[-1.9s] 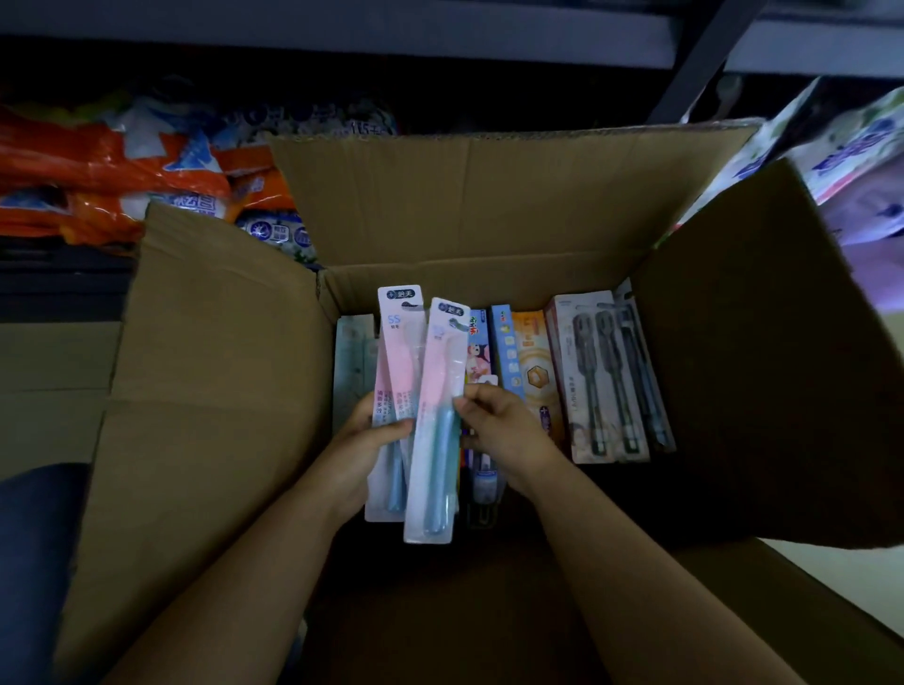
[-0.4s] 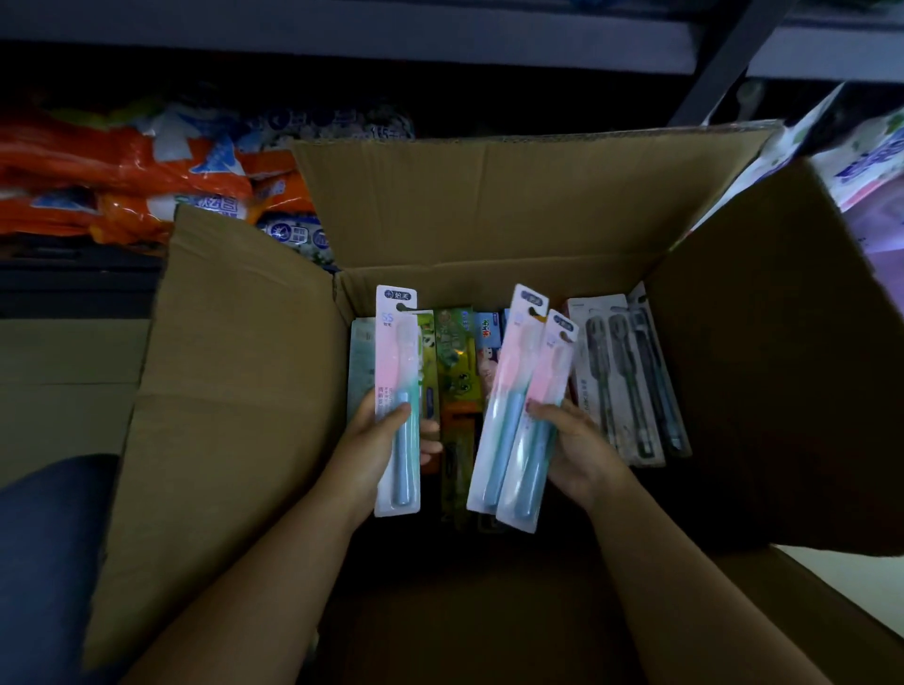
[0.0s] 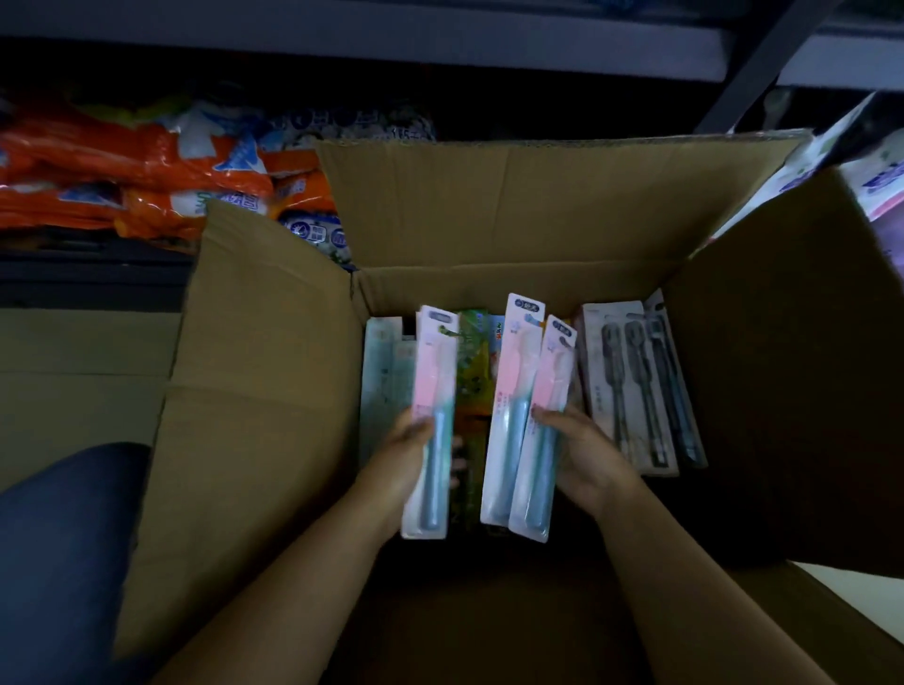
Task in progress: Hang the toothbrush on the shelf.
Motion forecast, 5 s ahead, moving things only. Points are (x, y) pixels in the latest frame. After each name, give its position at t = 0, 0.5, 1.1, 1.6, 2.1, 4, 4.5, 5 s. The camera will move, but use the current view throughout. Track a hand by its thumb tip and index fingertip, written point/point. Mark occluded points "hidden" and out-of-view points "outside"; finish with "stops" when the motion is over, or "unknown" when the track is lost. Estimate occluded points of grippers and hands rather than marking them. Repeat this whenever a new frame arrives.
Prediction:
pink and blue toothbrush pack: (544, 429) (551, 407) (472, 393) (462, 390) (432, 412) (652, 259) hidden hidden
pink and blue toothbrush pack: (511, 408) (520, 389) (447, 349) (451, 330) (420, 366) (546, 240) hidden hidden
pink and blue toothbrush pack: (431, 422) (491, 414) (401, 369) (406, 374) (374, 385) (474, 269) hidden hidden
toothbrush in clear plastic case: (515, 465) (515, 465) (515, 465) (515, 465) (515, 465) (590, 467) hidden hidden
left hand: (432, 414)/(446, 410) (547, 442)/(505, 384) (443, 412)/(443, 363) (458, 408)/(449, 361) (421, 423)/(417, 373) (564, 347)/(534, 280) unknown
right hand: (525, 416)/(516, 398) (531, 396)/(514, 381) (481, 348)/(468, 346) (474, 344)/(463, 341) (542, 392)/(532, 391) (545, 302)/(560, 259) unknown

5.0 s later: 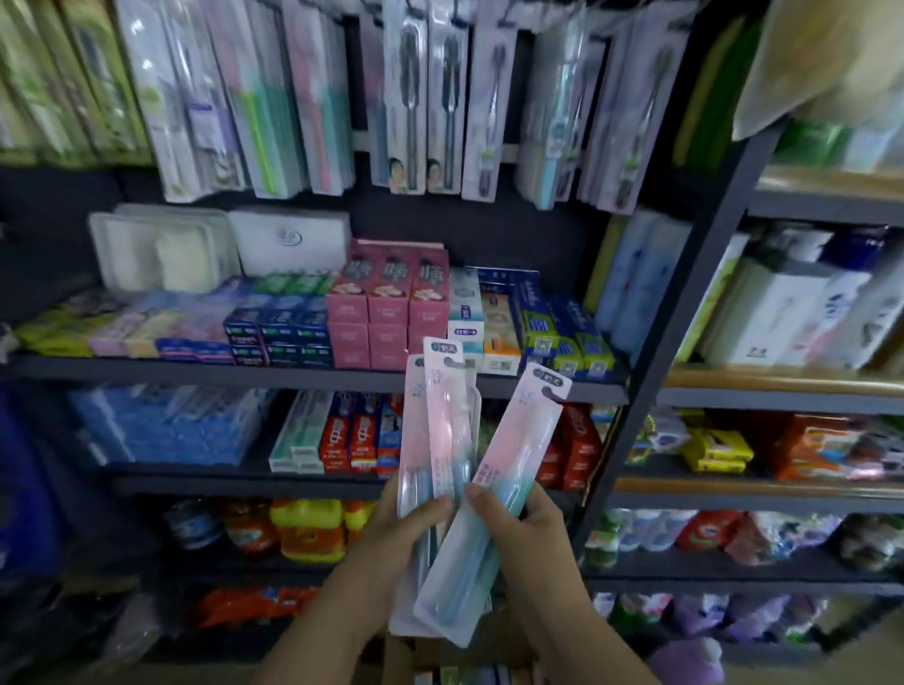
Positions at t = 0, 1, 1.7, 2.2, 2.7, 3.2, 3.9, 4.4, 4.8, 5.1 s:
pink and blue toothbrush pack: (493, 503) (401, 355) (237, 153) (297, 87) (319, 60) (320, 66) (212, 20) (212, 20) (212, 20) hidden
pink and blue toothbrush pack: (451, 452) (274, 311) (35, 75) (74, 41) (117, 38) (116, 38) (212, 115) (299, 63) (311, 66) (317, 65)
pink and blue toothbrush pack: (415, 487) (308, 357) (191, 209) (224, 185) (237, 163) (236, 162) (259, 199) (241, 177) (233, 171) (225, 170)
toothbrush in clear plastic case: hidden (347, 309) (231, 170) (259, 146) (268, 124) (270, 125) (271, 144) (271, 157) (269, 146) (262, 145)
left hand: (456, 490)/(432, 461) (347, 343)/(327, 318) (240, 204)/(241, 187) (273, 182)/(257, 164) (285, 158)/(255, 127) (289, 166)/(257, 134) (309, 216)/(300, 179) (286, 195)/(273, 162) (278, 188)/(273, 156) (269, 173)/(261, 152)
right hand: (469, 486)/(472, 474) (422, 364)/(415, 334) (332, 219)/(337, 189) (372, 135)/(382, 123) (376, 100)/(393, 92) (374, 151)/(390, 167) (302, 172)/(309, 162) (359, 85)/(371, 72) (365, 83)/(396, 83) (368, 89)/(392, 115)

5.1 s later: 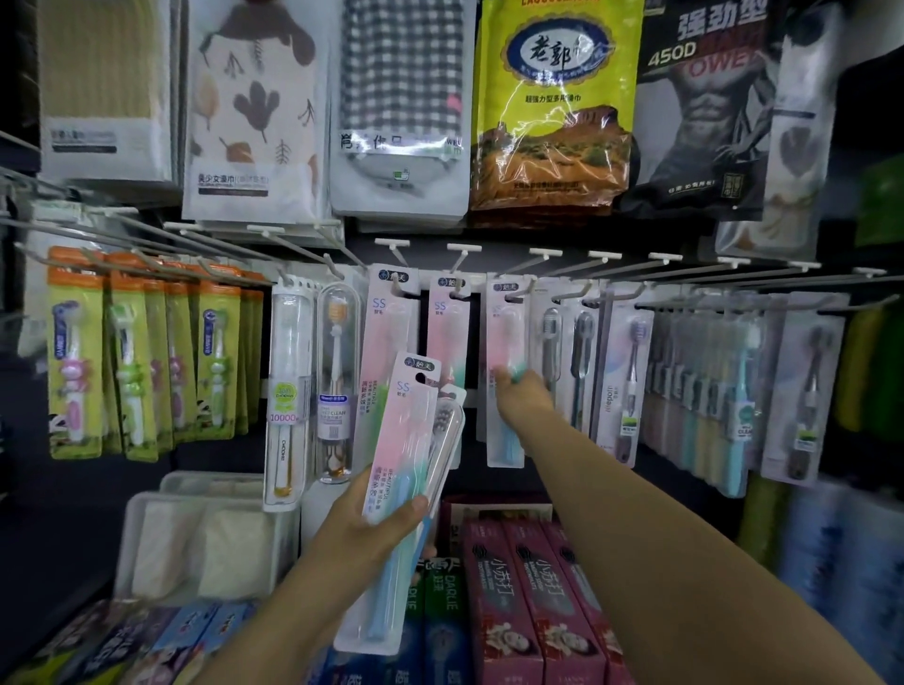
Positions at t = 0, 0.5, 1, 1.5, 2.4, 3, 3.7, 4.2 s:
pink and blue toothbrush pack: (506, 370) (521, 395) (521, 395) (521, 395) hidden hidden hidden hidden
pink and blue toothbrush pack: (388, 503) (419, 508) (481, 517) (529, 382) (499, 370) stops
toothbrush in clear plastic case: (439, 466) (457, 467) (446, 545) (432, 514) (420, 508) (446, 541) (324, 446) (311, 383)
left hand: (429, 490)/(415, 458) (435, 499)/(433, 465) (475, 509)/(456, 448) (439, 495)/(441, 438) (424, 506)/(423, 478) (444, 554)/(443, 514) (213, 605)/(234, 582) (205, 551)/(222, 528)
right hand: (502, 363)/(516, 380) (473, 455)/(482, 466) (472, 486)/(485, 495) (525, 361)/(530, 351) (469, 472)/(464, 485) (439, 542)/(434, 535) (317, 442)/(343, 421) (313, 371)/(346, 362)

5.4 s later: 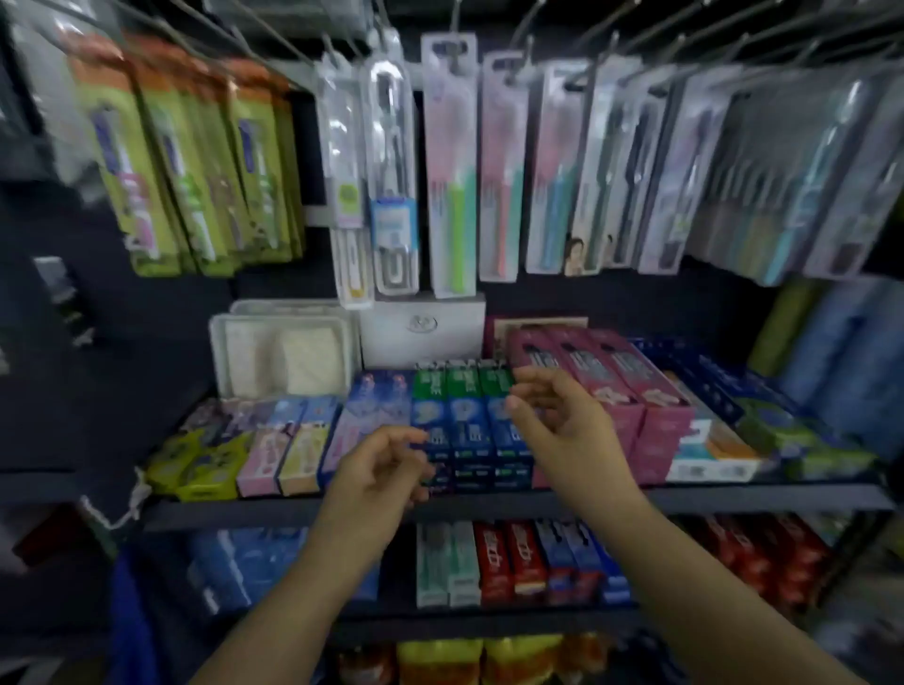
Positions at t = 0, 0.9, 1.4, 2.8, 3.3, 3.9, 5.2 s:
left hand: (416, 452)/(432, 443) outside outside outside outside outside outside
right hand: (508, 400)/(510, 376) outside outside outside outside outside outside

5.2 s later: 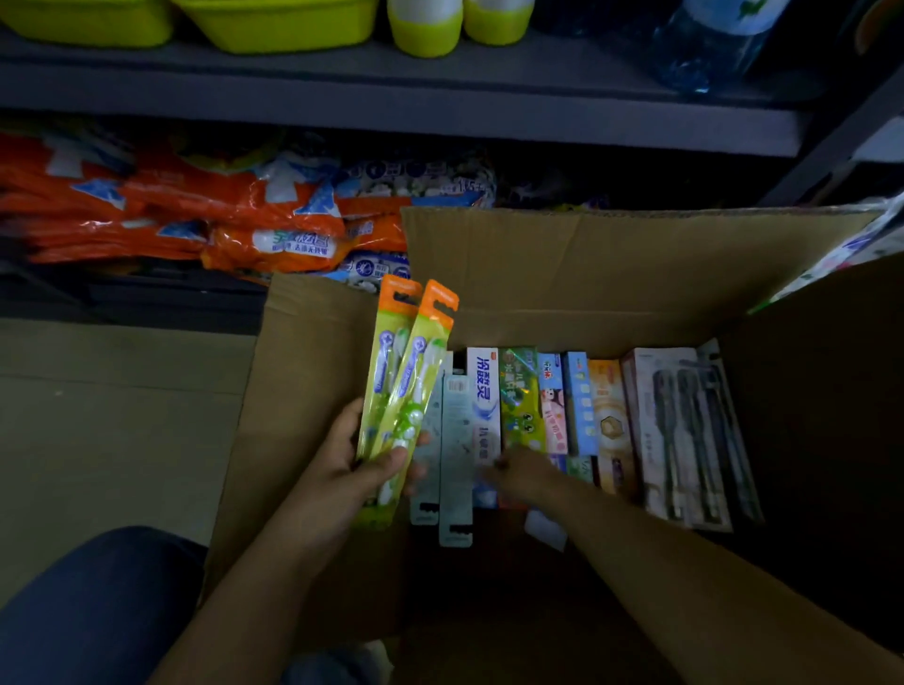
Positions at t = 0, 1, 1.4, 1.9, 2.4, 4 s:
green and orange children's toothbrush pack: (383, 388) (400, 387) (445, 416) (380, 388) (347, 385) (461, 392)
green and orange children's toothbrush pack: (410, 400) (416, 410) (466, 416) (394, 402) (362, 398) (484, 408)
green and orange children's toothbrush pack: (456, 459) (535, 399) (485, 449) (405, 415) (376, 407) (485, 427)
green and orange children's toothbrush pack: (429, 452) (429, 452) (429, 452) (429, 452) (428, 436) (533, 438)
left hand: (405, 453)/(402, 399) (422, 443)/(427, 403) (461, 437)/(481, 426) (433, 471)/(413, 395) (405, 457)/(394, 394) (478, 468)/(477, 419)
right hand: (478, 466)/(489, 472) (545, 419)/(542, 412) (538, 391)/(539, 386) (501, 441)/(502, 431) (426, 490)/(448, 479) (552, 354)/(553, 346)

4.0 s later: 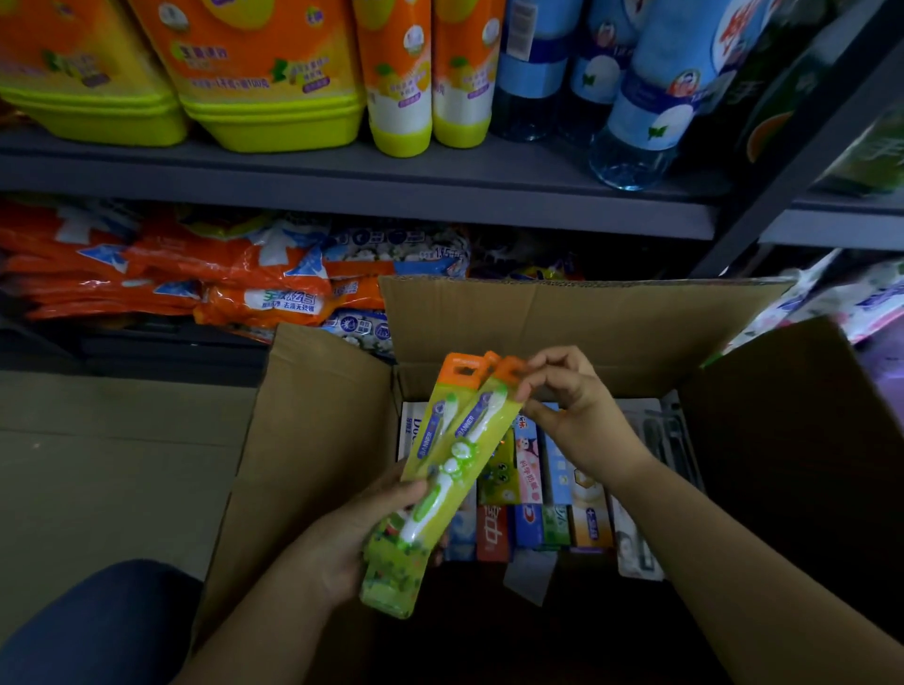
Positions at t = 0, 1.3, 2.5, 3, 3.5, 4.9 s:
green and orange children's toothbrush pack: (428, 445) outside hidden hidden hidden hidden
green and orange children's toothbrush pack: (451, 459) (530, 50) hidden hidden hidden hidden
green and orange children's toothbrush pack: (452, 477) (603, 45) hidden hidden hidden hidden
right hand: (516, 407)/(514, 400) (506, 77)/(509, 127) unknown

